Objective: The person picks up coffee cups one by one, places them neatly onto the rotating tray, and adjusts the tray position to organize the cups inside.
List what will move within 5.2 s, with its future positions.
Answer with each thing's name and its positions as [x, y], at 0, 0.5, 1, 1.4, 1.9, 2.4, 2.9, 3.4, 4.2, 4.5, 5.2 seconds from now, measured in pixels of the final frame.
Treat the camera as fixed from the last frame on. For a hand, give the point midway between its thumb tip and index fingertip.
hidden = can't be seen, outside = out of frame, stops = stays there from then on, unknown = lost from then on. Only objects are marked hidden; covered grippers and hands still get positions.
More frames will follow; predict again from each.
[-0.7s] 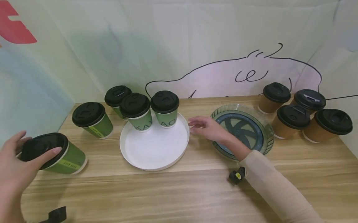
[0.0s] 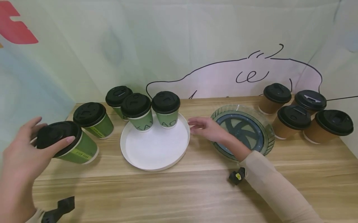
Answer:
green coffee cup with black lid: [68, 143] [76, 138] [84, 133] [92, 130] [100, 129] [109, 127] [116, 130] [122, 132] [125, 135] stops
left hand: [49, 127] [59, 121] [69, 115] [78, 111] [88, 110] [97, 109] unknown

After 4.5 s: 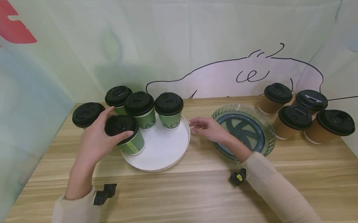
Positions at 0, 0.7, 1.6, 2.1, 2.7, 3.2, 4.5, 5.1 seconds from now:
left hand: [116, 118] [117, 118] [119, 119] [119, 120] [117, 119] [109, 115] [87, 106] [84, 105]

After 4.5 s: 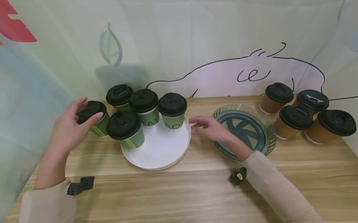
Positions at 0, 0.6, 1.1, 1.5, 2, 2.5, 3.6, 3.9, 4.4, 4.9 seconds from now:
green coffee cup with black lid: [126, 130] [126, 126] [126, 125] [125, 125] [126, 122] [127, 121] [129, 118] stops
green coffee cup with black lid: [145, 108] [148, 107] [150, 106] [150, 106] [152, 106] [153, 106] stops
green coffee cup with black lid: [173, 111] [174, 113] [176, 114] [176, 115] [177, 117] [177, 118] stops
left hand: [88, 104] [85, 103] [83, 104] [82, 105] [83, 105] [83, 104] [82, 105] [81, 107] [79, 108] unknown

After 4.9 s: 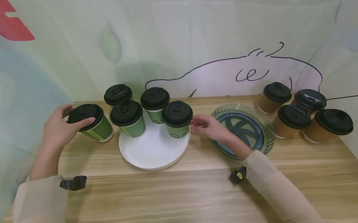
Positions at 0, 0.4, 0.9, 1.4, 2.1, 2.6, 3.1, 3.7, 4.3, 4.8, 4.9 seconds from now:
green coffee cup with black lid: [92, 123] [92, 126] [95, 131] [92, 134] [93, 137] [112, 136] [127, 138] [132, 142] stops

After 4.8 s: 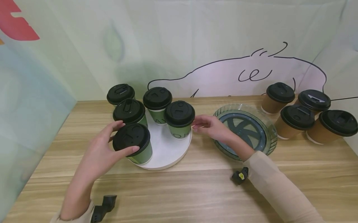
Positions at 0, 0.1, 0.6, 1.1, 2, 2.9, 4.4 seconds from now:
green coffee cup with black lid: [130, 113] [130, 113] [130, 113] [130, 113] [133, 112] [137, 110] [147, 107]
green coffee cup with black lid: [133, 143] [133, 143] [133, 143] [133, 143] [130, 141] [127, 136] [126, 128]
green coffee cup with black lid: [158, 105] [158, 105] [158, 105] [158, 105] [161, 104] [166, 103] [174, 106]
green coffee cup with black lid: [180, 120] [180, 120] [180, 120] [180, 120] [180, 123] [179, 128] [175, 136]
left hand: [125, 133] [125, 133] [125, 133] [117, 128] [101, 103] [103, 98] [108, 91]

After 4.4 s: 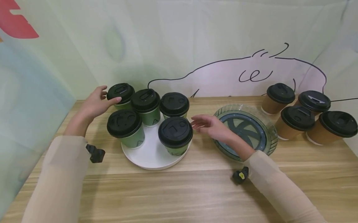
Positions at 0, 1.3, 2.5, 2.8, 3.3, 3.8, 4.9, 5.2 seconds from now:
green coffee cup with black lid: [121, 97] hidden [121, 96] [121, 97] [119, 97] [112, 100] [98, 111] [96, 114]

